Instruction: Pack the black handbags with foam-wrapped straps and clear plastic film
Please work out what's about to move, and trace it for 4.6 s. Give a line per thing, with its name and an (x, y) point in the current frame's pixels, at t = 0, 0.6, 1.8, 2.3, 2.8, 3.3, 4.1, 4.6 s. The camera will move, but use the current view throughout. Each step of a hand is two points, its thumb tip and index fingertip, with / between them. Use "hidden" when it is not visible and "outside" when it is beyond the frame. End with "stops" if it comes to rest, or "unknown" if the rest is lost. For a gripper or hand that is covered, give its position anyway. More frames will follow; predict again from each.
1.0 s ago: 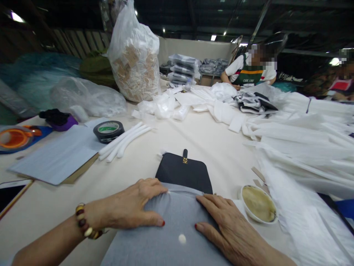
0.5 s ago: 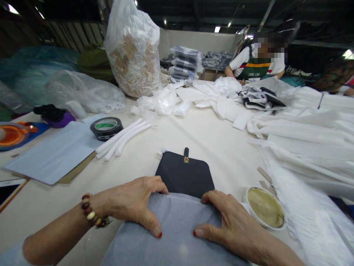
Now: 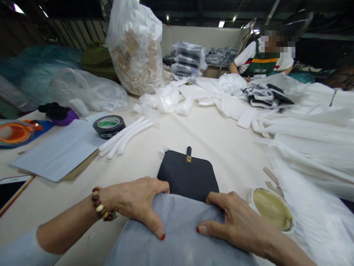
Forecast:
translucent white wrapping sheet: (181, 235) (177, 256) hidden (175, 211) (189, 227) (188, 226) (195, 231) (182, 229)
white foam rod: (133, 133) (133, 133) (133, 133) (148, 135) (188, 175) (182, 186) (183, 195) (177, 196)
left hand: (164, 238)/(164, 205) (166, 224)/(182, 209) unknown
right hand: (197, 228)/(208, 217) (196, 224)/(210, 217) (108, 173)/(108, 162) (142, 145)/(145, 142) (214, 194)/(208, 199) (211, 201)/(202, 202) (225, 206)/(217, 206) (200, 208)/(205, 211)

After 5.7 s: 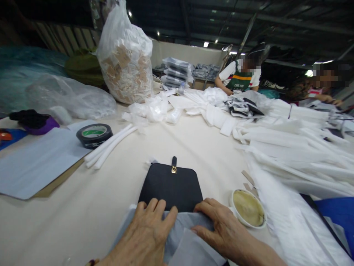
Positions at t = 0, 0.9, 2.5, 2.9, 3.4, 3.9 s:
black handbag: (170, 208) (170, 208) outside outside outside outside
translucent white wrapping sheet: (177, 242) (175, 243) outside outside outside outside
left hand: (160, 247)/(175, 210) (172, 236)/(191, 220) outside/(198, 229) outside/(191, 248) outside/(183, 265) outside
right hand: (190, 229)/(193, 218) (192, 219)/(196, 220) (176, 243)/(176, 246) (180, 260)/(175, 253) (181, 259)/(177, 256) outside

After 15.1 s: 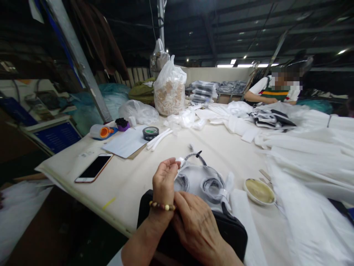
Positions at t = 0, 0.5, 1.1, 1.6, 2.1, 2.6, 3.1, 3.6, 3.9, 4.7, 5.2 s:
black handbag: (194, 211) (197, 211) (197, 210) (192, 212) (190, 204) (191, 197) (192, 196) (187, 196) (187, 197) (188, 201) (191, 205)
flat white foam strip: (246, 225) (246, 225) (246, 225) (246, 225) (265, 234) (246, 225) (237, 221) (234, 222) (233, 221) stops
left hand: (177, 162)/(175, 159) (178, 140)/(184, 142) (199, 182)/(198, 183) (197, 188)/(202, 179) (193, 189)/(201, 180) (190, 187)/(196, 181) (190, 192)/(198, 181) (184, 193)/(195, 183) (190, 197)/(194, 185) (193, 199)/(195, 185) (198, 204)/(200, 186)
right hand: (176, 210)/(171, 203) (171, 218)/(168, 215) (177, 222)/(171, 213) (258, 246)/(267, 235) (262, 232)/(265, 245) (241, 225)/(250, 228) (229, 213)/(241, 218) (227, 214)/(239, 217) (226, 212)/(235, 213) (229, 226)/(231, 218) (226, 224)/(229, 218)

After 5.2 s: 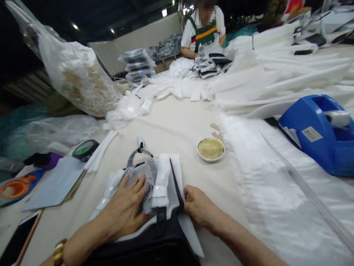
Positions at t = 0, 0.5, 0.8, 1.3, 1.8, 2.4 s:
flat white foam strip: (182, 205) (183, 204) (183, 203) (188, 204) (188, 210) (182, 212)
right hand: (181, 211)/(182, 203) (182, 211)/(179, 199) (186, 203)/(181, 202) (173, 174)/(171, 179) (173, 171)/(172, 177) (184, 219)/(181, 224)

